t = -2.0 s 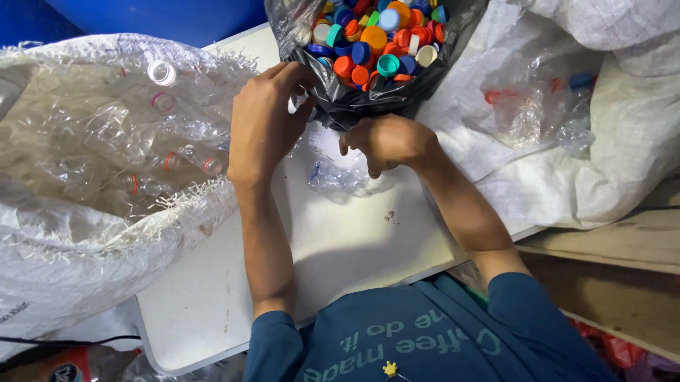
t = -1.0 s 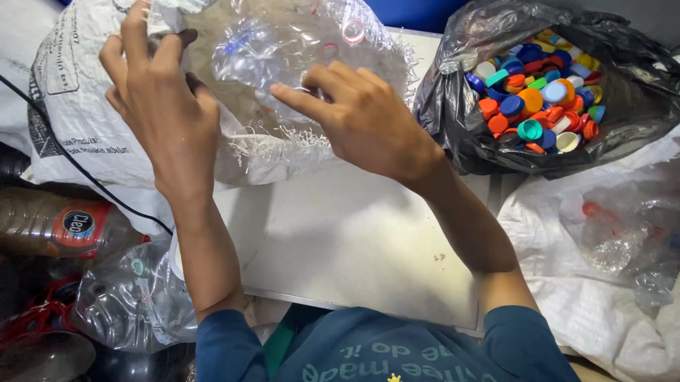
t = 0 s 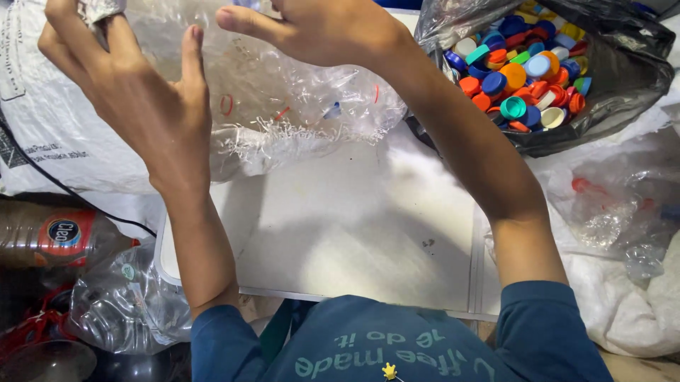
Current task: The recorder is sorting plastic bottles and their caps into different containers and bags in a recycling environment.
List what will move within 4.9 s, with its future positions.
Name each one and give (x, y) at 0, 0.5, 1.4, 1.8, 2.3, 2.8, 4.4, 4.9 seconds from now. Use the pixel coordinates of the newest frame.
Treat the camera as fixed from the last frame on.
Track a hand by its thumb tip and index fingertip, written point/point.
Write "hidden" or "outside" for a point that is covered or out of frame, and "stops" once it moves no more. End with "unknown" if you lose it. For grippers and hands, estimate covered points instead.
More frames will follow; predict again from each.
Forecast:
frayed white woven sack of clear bottles: (197, 85) (212, 79) (204, 82) (191, 77) (203, 81) (199, 80) (191, 79) (196, 82)
left hand: (193, 64)/(143, 45) (203, 78)/(205, 60) (184, 18)/outside (371, 139)/(371, 110) (338, 103)/(339, 63) (353, 90)/(361, 25) (322, 65)/(346, 11) (318, 66)/(343, 8)
right hand: (236, 23)/(259, 12) (407, 81)/(403, 40) (341, 10)/outside (338, 5)/outside (367, 37)/(365, 11) (379, 20)/(373, 15) unknown

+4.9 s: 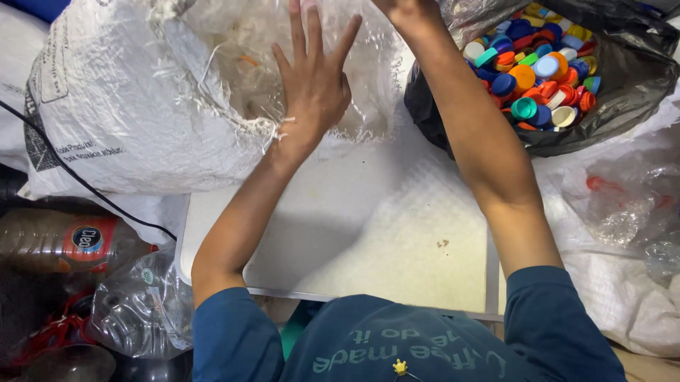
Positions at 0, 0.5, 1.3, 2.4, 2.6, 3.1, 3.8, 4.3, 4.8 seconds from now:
frayed white woven sack of clear bottles: (202, 90) (198, 90) (214, 99) (246, 83) stops
clear bottle with red neck ring: (615, 214) (615, 214) (615, 214) (615, 214) (615, 214) (615, 214) (615, 214) outside outside
red bottle cap: (594, 183) (594, 183) (594, 183) (594, 183) (594, 183) (594, 183) (594, 183) (610, 218) (673, 172)
left hand: (330, 72)/(357, 16) (344, 79)/(369, 22) (382, 156)/(393, 139) (441, 171)/(457, 150) (505, 202)/(518, 182) (613, 258)/(639, 243) (624, 254)/(642, 238) (611, 247)/(635, 229) (665, 244)/(673, 202)

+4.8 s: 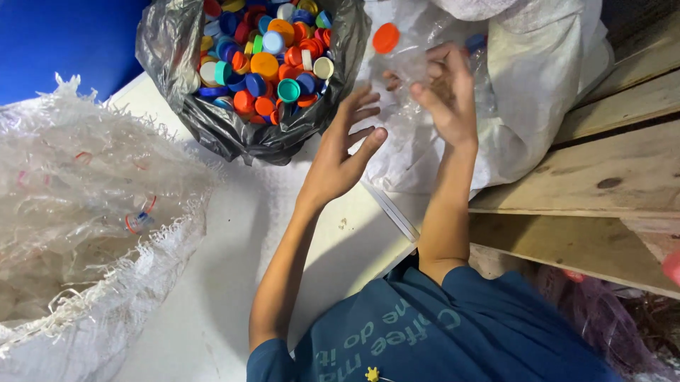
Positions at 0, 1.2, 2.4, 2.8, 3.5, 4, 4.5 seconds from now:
clear bottle with red neck ring: (410, 72) (196, 252) (201, 277) (263, 231) (246, 249) (246, 249) (286, 235)
red bottle cap: (386, 38) hidden (233, 204) (246, 120) hidden hidden hidden
left hand: (385, 132)/(369, 92) (209, 229)/(195, 197) (222, 266)/(220, 229) (270, 229)/(277, 196) (257, 166)/(153, 113) (220, 182)/(214, 167) (296, 215)/(294, 200)
right hand: (413, 86)/(424, 61) (148, 178)/(181, 175) (191, 264)/(164, 239) (216, 162)/(197, 144) (263, 104)/(238, 76) (243, 163)/(175, 83) (229, 197)/(215, 179)

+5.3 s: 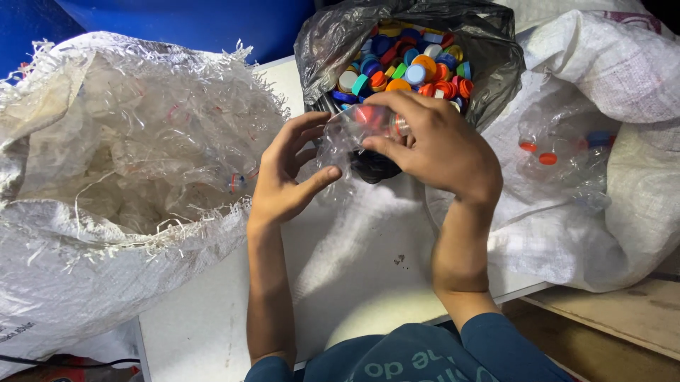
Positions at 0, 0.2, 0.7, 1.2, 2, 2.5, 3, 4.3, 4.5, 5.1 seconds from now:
frayed white woven sack of clear bottles: (122, 191) (122, 191) (122, 191) (122, 191) (122, 191) (122, 191) (122, 191) (112, 204) (121, 200) (138, 178)
clear bottle with red neck ring: (353, 143) (363, 126) (303, 166) (315, 175) (299, 173) (294, 178) (275, 186) hidden hidden hidden
left hand: (343, 175)/(328, 118) (364, 192)/(341, 126) (323, 157)/(283, 152) (339, 180)/(316, 167) (288, 197)/(304, 111) (282, 149)/(292, 135) (251, 133)/(272, 152) (115, 214)/(34, 213) (127, 203)/(39, 211) (230, 146)/(180, 131)
right hand: (362, 144)/(366, 101) (376, 117)/(392, 85) (327, 165)/(340, 151) (328, 168)/(329, 142) (291, 209)/(313, 147) (294, 206)/(297, 144) (286, 206)/(275, 165) (179, 202)/(95, 187) (197, 225)/(130, 190) (294, 124)/(295, 71)

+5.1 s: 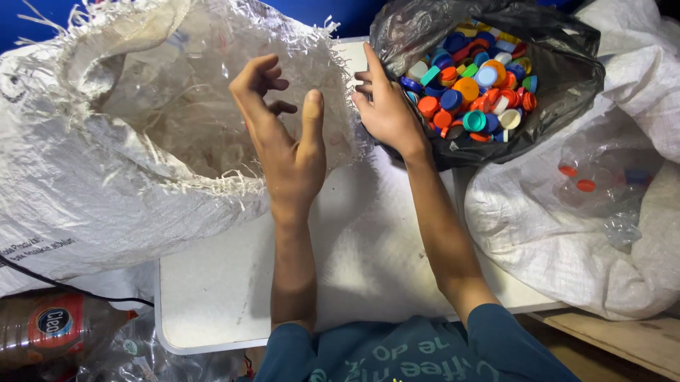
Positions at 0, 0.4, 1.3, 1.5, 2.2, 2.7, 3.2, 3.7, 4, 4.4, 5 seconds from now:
clear bottle with orange neck ring: hidden hidden hidden hidden (613, 141) (565, 162) (509, 157) (489, 174) (479, 170) (482, 141) (410, 170)
large orange bottle cap: hidden hidden hidden hidden (617, 156) (587, 151) (533, 136) (508, 156) (512, 142) (548, 112) (522, 98)
left hand: (315, 94)/(276, 66) (437, 115)/(431, 80) (529, 165)/(533, 133) (550, 168)/(544, 125) (566, 186)/(596, 121) (548, 188)/(562, 136) (489, 195)/(512, 162) (448, 179)/(516, 179) (451, 168)/(516, 166) (456, 151)/(492, 159) (424, 185)/(425, 140)
right hand: (356, 97)/(372, 45) (485, 81)/(490, 45) (518, 132)/(551, 121) (539, 131)/(567, 120) (608, 157)/(616, 142) (587, 126)/(622, 142) (535, 120)/(552, 128) (523, 158)/(532, 134) (541, 148)/(538, 118) (564, 134)/(582, 98) (534, 104)/(553, 78)

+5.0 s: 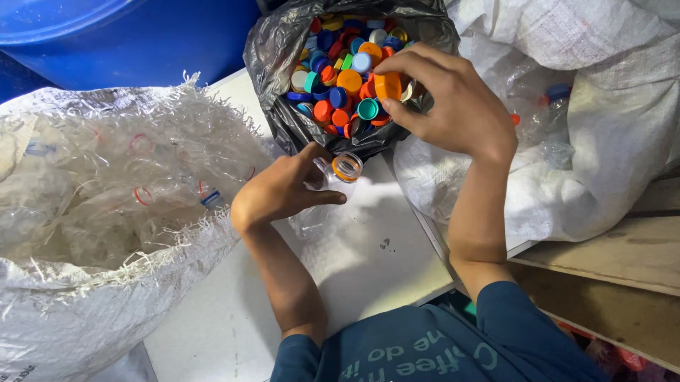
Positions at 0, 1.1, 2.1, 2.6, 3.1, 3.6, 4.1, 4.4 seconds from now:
frayed white woven sack of clear bottles: (117, 223) (117, 223) (117, 223) (117, 223) (107, 240) (81, 258) (50, 265) (50, 265)
clear bottle with orange neck ring: (322, 196) (346, 191) (345, 208) (329, 222) (194, 163) (93, 166) (108, 196) hidden
large orange bottle cap: (388, 86) (365, 74) (360, 88) (360, 88) (360, 88) (360, 88) (360, 88) hidden
left hand: (341, 204)/(328, 158) (351, 116)/(344, 80) (327, 115)/(324, 93) (248, 168)/(235, 148) (66, 232)/outside (61, 235)/outside (120, 201)/(74, 187) (230, 170)/(203, 142)
right hand: (385, 99)/(385, 70) (367, 87)/(358, 60) (364, 188)/(355, 171) (341, 248)/(324, 229) (193, 175)/(173, 145) (81, 181)/(63, 146) (163, 187)/(142, 155) (300, 122)/(312, 39)

